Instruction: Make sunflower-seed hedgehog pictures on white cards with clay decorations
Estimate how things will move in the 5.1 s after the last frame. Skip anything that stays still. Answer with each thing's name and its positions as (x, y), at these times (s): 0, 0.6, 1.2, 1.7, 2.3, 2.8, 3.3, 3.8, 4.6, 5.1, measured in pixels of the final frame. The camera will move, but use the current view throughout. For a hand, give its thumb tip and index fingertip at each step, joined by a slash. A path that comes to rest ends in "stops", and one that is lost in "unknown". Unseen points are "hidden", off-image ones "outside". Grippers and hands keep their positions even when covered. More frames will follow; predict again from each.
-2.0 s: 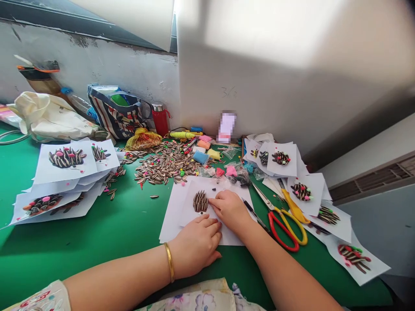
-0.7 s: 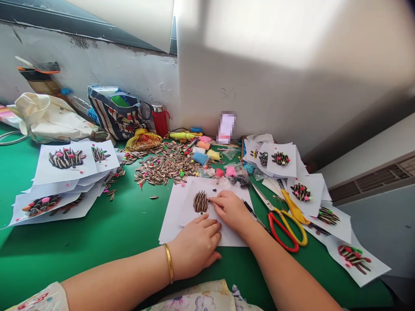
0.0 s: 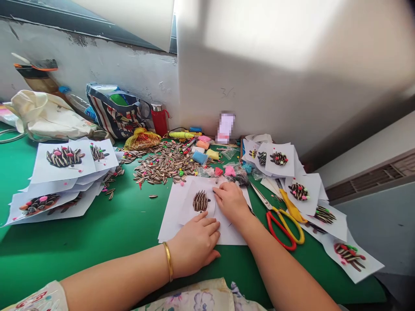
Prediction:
small dark clay piece: (214, 190) hidden hidden hidden hidden (210, 204) stops
left hand: (220, 257)/(220, 238) (216, 232)/(221, 223) (199, 227)/(201, 189) stops
right hand: (216, 195)/(213, 191) (220, 195)/(214, 190) (220, 195)/(214, 187) (222, 194)/(216, 187) (220, 194)/(218, 195) (213, 207)/(213, 208) (218, 203)/(213, 201) (221, 215)/(211, 205) (219, 214)/(210, 205) (217, 211)/(209, 204)

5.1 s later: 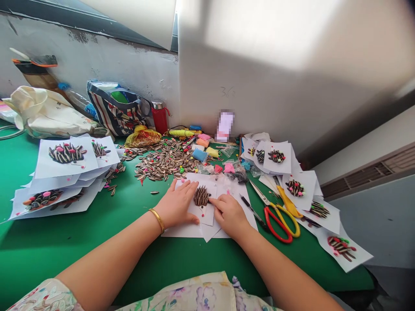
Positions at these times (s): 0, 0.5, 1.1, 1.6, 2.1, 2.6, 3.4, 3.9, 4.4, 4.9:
pink clay modelling tool: (228, 192) (228, 192) (235, 200) (231, 192) (221, 186) (220, 188) (214, 196) (214, 199) stops
blank white paper sheet: (210, 232) (210, 232) (210, 232) (210, 232) (221, 217) (220, 216) (224, 215) (221, 217) stops
right hand: (217, 206)/(209, 200) (216, 210)/(208, 203) (237, 194)/(236, 188) (239, 198)/(238, 198) (223, 189)/(220, 189) (225, 192)/(223, 195) (221, 196)/(216, 198) (220, 200)/(217, 202) (219, 203)/(215, 204) (218, 203)/(214, 204)

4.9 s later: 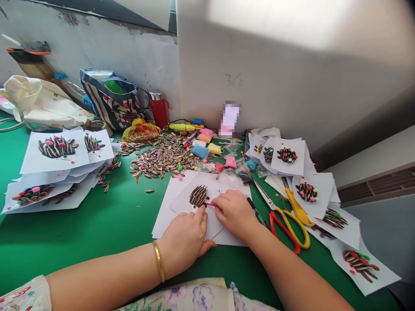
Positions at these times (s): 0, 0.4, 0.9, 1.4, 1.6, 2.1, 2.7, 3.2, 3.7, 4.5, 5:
pink clay modelling tool: (210, 204) (211, 205) (211, 203) (212, 203) (212, 211) (208, 211) (208, 212) (218, 207) (213, 210) (213, 207) (218, 205)
left hand: (211, 244)/(207, 215) (212, 243)/(208, 214) (212, 245)/(209, 218) (212, 248)/(209, 220) (213, 250)/(208, 222) (212, 250)/(205, 232) (213, 253)/(205, 232) (212, 247)/(208, 221) (211, 245)/(209, 217) (211, 243)/(209, 216) (213, 241)/(210, 215)
right hand: (217, 206)/(212, 207) (217, 205)/(213, 206) (218, 205)/(214, 206) (219, 206)/(213, 206) (217, 211)/(213, 213) (214, 215)/(216, 220) (213, 215)/(216, 219) (221, 210)/(218, 207) (218, 212)/(214, 212) (218, 209)/(213, 208) (224, 206)/(218, 204)

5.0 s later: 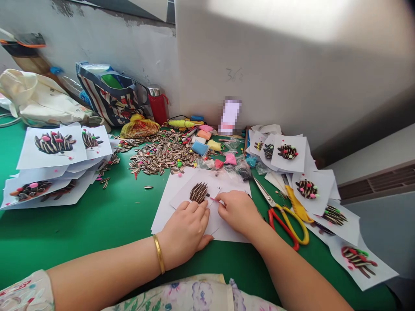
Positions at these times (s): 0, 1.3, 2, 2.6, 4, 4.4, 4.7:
pink clay modelling tool: (217, 201) (216, 200) (215, 200) (216, 205) (217, 198) (218, 191) (218, 202)
left hand: (211, 237)/(209, 211) (211, 230)/(209, 215) (211, 234)/(208, 213) (211, 234)/(208, 212) (212, 233)/(210, 213) (206, 219)/(208, 202) (190, 215)/(196, 183)
right hand: (223, 203)/(217, 201) (221, 201)/(213, 198) (219, 204)/(211, 198) (218, 207)/(208, 202) (221, 202)/(211, 197) (225, 195)/(219, 195) (224, 202)/(216, 202)

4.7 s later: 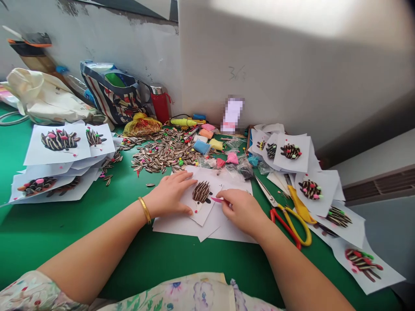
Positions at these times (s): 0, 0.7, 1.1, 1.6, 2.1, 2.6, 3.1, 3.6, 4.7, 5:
pink clay modelling tool: (219, 200) (214, 204) (214, 204) (214, 203) (218, 196) (218, 195) (218, 194) (223, 190) hidden hidden
right hand: (224, 201)/(217, 200) (220, 205)/(219, 209) (221, 204)/(219, 209) (220, 203)/(219, 207) (223, 196)/(221, 200) (223, 196)/(220, 198) (223, 195)/(220, 198) (229, 193)/(225, 192) (225, 200)/(220, 196) (239, 193)/(232, 188)

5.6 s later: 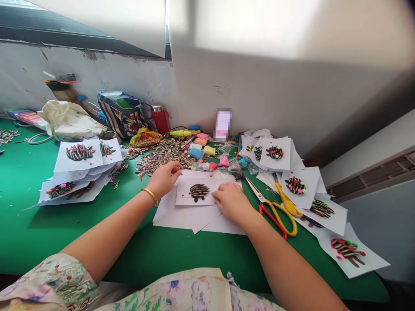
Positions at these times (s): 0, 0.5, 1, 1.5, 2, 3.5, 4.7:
white card with sunflower-seed hedgehog: (198, 193) (198, 192) (187, 197) stops
small red clay ball: (181, 172) (191, 173) (190, 182) (194, 187) (197, 190) (194, 181) hidden
left hand: (181, 172)/(182, 171) (194, 175)/(193, 173) (191, 181)/(192, 190) (195, 187)/(195, 193) (196, 191)/(196, 197) (192, 182)/(194, 180) (177, 172)/(177, 172)
right hand: (217, 199)/(213, 198) (218, 191)/(212, 187) (190, 187)/(188, 186) (197, 189)/(193, 190) (199, 193)/(198, 195) (199, 186)/(197, 185) (179, 210)/(174, 196)

